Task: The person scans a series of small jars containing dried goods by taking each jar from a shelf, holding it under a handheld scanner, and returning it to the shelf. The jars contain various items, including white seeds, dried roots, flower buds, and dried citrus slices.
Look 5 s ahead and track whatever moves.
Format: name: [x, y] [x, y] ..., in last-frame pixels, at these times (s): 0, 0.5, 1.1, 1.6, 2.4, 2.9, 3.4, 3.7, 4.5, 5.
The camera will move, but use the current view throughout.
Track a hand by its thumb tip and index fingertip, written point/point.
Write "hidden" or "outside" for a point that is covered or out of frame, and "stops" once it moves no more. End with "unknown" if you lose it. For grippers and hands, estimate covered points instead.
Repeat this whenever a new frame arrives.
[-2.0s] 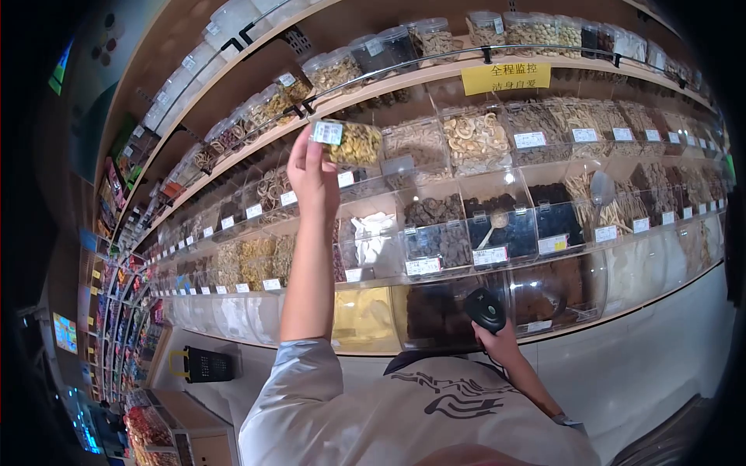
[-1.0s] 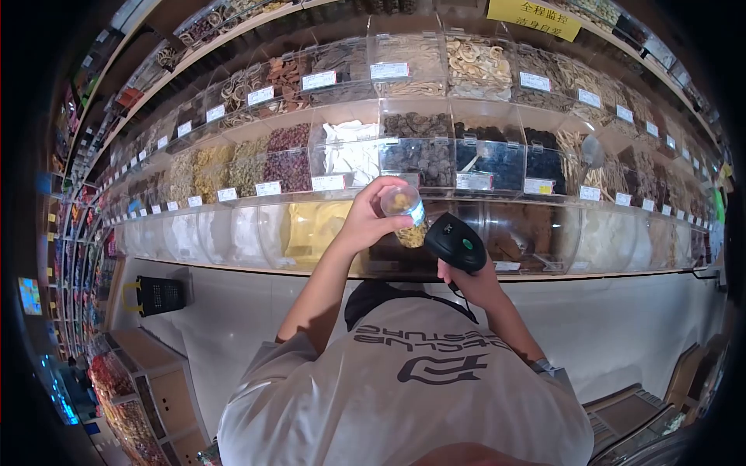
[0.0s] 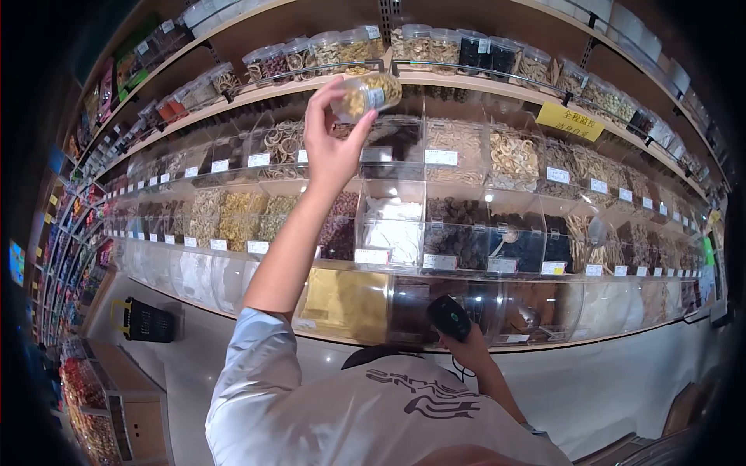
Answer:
black handheld barcode scanner: [449, 318] [440, 330] [433, 332] [432, 322] [359, 308] [355, 316] [401, 320] [420, 310] [441, 292] [441, 295]
jar of yellow dried flowers: [367, 94] [389, 44] stops
jar of yellow dried flowers: [353, 48] [353, 45] [353, 43] [323, 158] [319, 274] [319, 284] [314, 146] [331, 38] [359, 45] [359, 45]
left hand: [373, 115]/[345, 91] [397, 38]/[376, 25] [364, 43]/[345, 28] [286, 143]/[319, 129] [311, 254]/[317, 243] [318, 275]/[316, 255] [310, 169]/[286, 145] [342, 41]/[320, 25] [337, 51]/[324, 31] [335, 34]/[314, 23]
right hand: [439, 336]/[440, 325] [430, 346]/[437, 334] [423, 348]/[430, 333] [417, 335]/[422, 324] [345, 322]/[348, 315] [342, 329]/[342, 328] [388, 332]/[392, 329] [409, 323]/[411, 325] [431, 302]/[433, 307] [432, 309]/[435, 314]

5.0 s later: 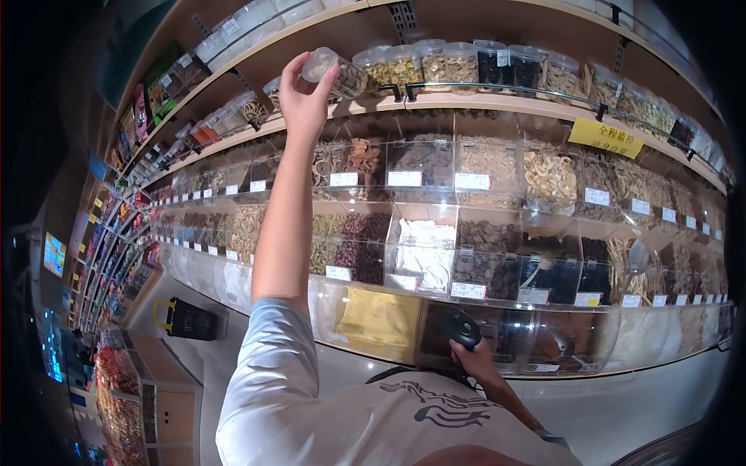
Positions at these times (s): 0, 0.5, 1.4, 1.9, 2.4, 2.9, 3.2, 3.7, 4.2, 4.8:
black handheld barcode scanner: [460, 329] [455, 319] [387, 332] [337, 356] [373, 371] [413, 386] [418, 384] [426, 379] [420, 372] [414, 369]
jar of whitish dried pieces: [336, 73] [394, 242] [363, 312] [324, 315] [342, 329] [328, 274] [299, 146] [334, 71] [342, 76] [342, 76]
jar of tan dried slices: [314, 85] [314, 85] [314, 85] [314, 85] [314, 85] [314, 85] [314, 85] [313, 84] [313, 83] [294, 84]
left hand: [334, 68]/[314, 57] [370, 210]/[393, 201] [363, 326]/[363, 306] [323, 328]/[328, 307] [347, 343]/[345, 319] [339, 294]/[322, 265] [317, 163]/[267, 138] [345, 78]/[311, 57] [323, 84]/[300, 69] [297, 82]/[265, 82]
right hand: [450, 342]/[453, 347] [442, 333]/[442, 333] [366, 339]/[376, 329] [324, 366]/[329, 360] [358, 382]/[363, 379] [399, 397]/[402, 393] [405, 393]/[409, 395] [412, 388]/[416, 389] [409, 382]/[411, 385] [404, 382]/[410, 378]

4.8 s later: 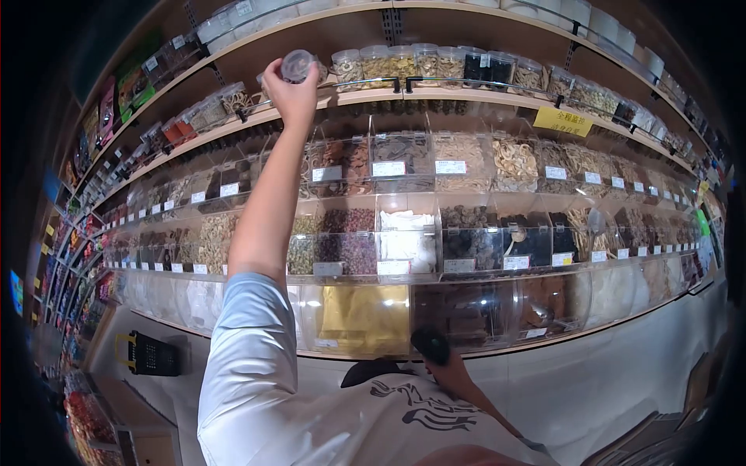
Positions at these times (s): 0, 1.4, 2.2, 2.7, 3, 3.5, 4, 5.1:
black handheld barcode scanner: [431, 345] [427, 347] [441, 363] [438, 352] [428, 344] [407, 332] [384, 330] [364, 333]
jar of tan dried slices: [302, 69] [386, 321] [381, 295] [369, 245] [315, 119] [319, 72] stops
jar of dried rose buds: [291, 83] [291, 83] [291, 83] [291, 83] [291, 83] [289, 81] [287, 80] [251, 131]
left hand: [315, 63]/[280, 61] [384, 309]/[387, 294] [388, 309]/[369, 282] [371, 261]/[349, 247] [322, 128]/[299, 120] [323, 72]/[318, 62] [293, 84]/[283, 67] [224, 123]/[244, 113]
right hand: [425, 359]/[428, 356] [414, 361]/[415, 357] [431, 374]/[431, 374] [429, 366]/[429, 365] [418, 357]/[420, 358] [396, 344]/[400, 346] [373, 343]/[378, 345] [355, 345]/[355, 345]

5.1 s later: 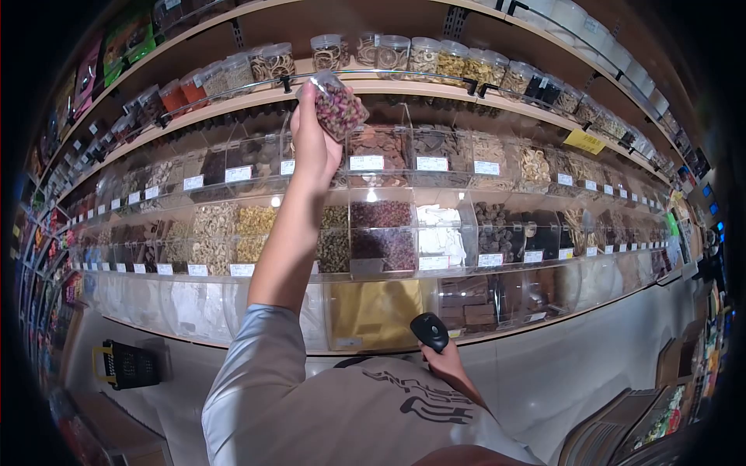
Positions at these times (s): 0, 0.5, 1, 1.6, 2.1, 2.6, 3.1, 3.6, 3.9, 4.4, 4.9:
black handheld barcode scanner: [429, 332] [397, 327] [377, 331] [366, 348] [380, 351] [428, 335] [463, 319] [461, 306] [459, 303] [456, 302] [473, 301]
jar of dried rose buds: [338, 106] [320, 242] [314, 287] [320, 311] [325, 302] [331, 150] [353, 43] [364, 54] stops
jar of dried citrus slices: [328, 52] [328, 52] [328, 52] [328, 52] [328, 52] [328, 52] [326, 52] [324, 52] [327, 49] [384, 150] [420, 266]
left hand: [304, 87]/[329, 80] [293, 222]/[326, 216] [301, 282]/[312, 259] [307, 308]/[321, 289] [328, 317]/[321, 282] [353, 170]/[320, 136] [374, 45]/[349, 30] [344, 56]/[328, 36] [349, 51]/[325, 38] [381, 134]/[393, 122] [417, 241]/[429, 235]
right hand: [421, 345]/[420, 344] [391, 343]/[392, 342] [366, 346]/[366, 345] [352, 365]/[353, 362] [369, 367]/[367, 365] [419, 350]/[420, 352] [456, 333]/[457, 333] [457, 322]/[457, 319] [455, 315]/[455, 316] [453, 319]/[453, 315] [465, 316]/[464, 313]

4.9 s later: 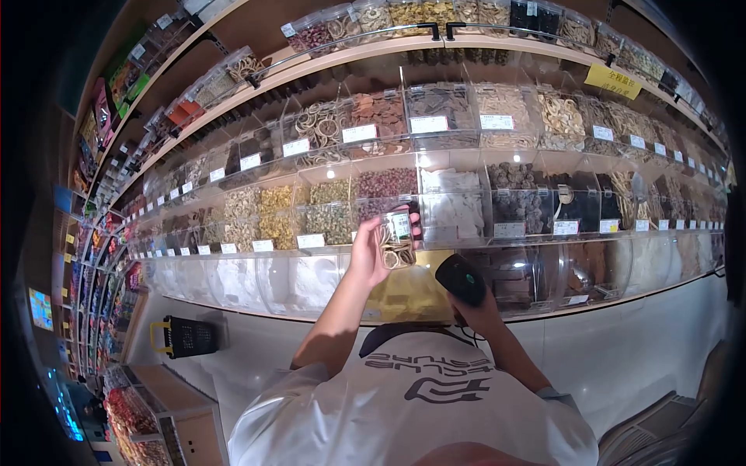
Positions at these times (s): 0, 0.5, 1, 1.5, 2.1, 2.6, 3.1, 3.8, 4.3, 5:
black handheld barcode scanner: [460, 280] [465, 298] [462, 302] [464, 296] [480, 289] [474, 283] [417, 284] [337, 297] [292, 304] [292, 310]
jar of dried citrus slices: [396, 238] [420, 262] [412, 269] [365, 195] [274, 42] [286, 44] stops
jar of dried citrus slices: [242, 64] [242, 64] [242, 64] [242, 64] [242, 64] [241, 63] [222, 56] [273, 232] [261, 270] [259, 271]
left hand: [376, 211]/[402, 204] [419, 256]/[426, 230] [411, 267]/[419, 238] [371, 206]/[350, 175] [280, 35]/[262, 32] [246, 60]/[229, 53] [240, 48]/[213, 56] [247, 219]/[271, 204] [246, 271]/[264, 246] [249, 280]/[259, 247]
right hand: [448, 296]/[450, 293] [451, 316]/[453, 307] [448, 320]/[449, 312] [451, 313]/[453, 305] [467, 301]/[469, 301] [463, 296]/[465, 298] [405, 297]/[411, 302] [324, 311]/[325, 306] [282, 318]/[283, 313] [282, 322]/[284, 320]

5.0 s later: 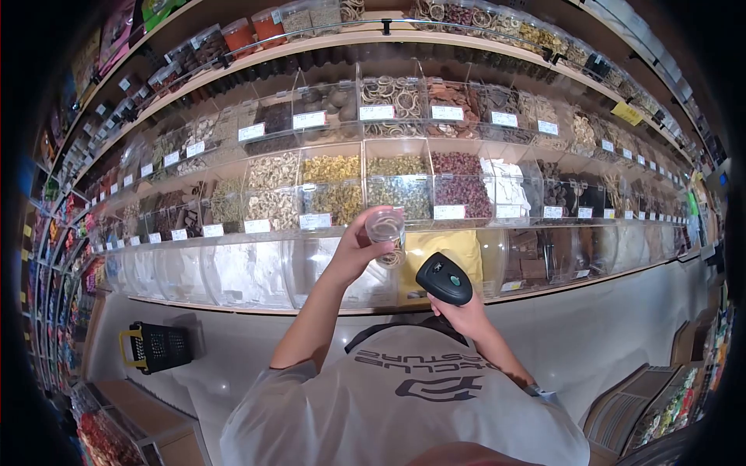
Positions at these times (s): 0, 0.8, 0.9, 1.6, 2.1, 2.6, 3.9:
black handheld barcode scanner: [444, 278] [476, 294] [480, 294] [469, 285] [460, 281] [465, 277] [447, 275]
jar of dried citrus slices: [387, 238] outside outside [398, 3] [398, 3] [398, 3] hidden
jar of dried citrus slices: [351, 9] hidden hidden [354, 3] [365, 3] [373, 83] [398, 245]
left hand: [390, 246]/[390, 208] outside outside [366, 9]/outside [377, 9]/outside [351, 59]/[373, 57] [405, 238]/[401, 224]
right hand: [429, 296]/[430, 293] [463, 309]/[462, 305] [466, 310]/[466, 306] [458, 299]/[457, 300] [450, 296]/[450, 297] [450, 291]/[452, 289] [433, 291]/[432, 289]

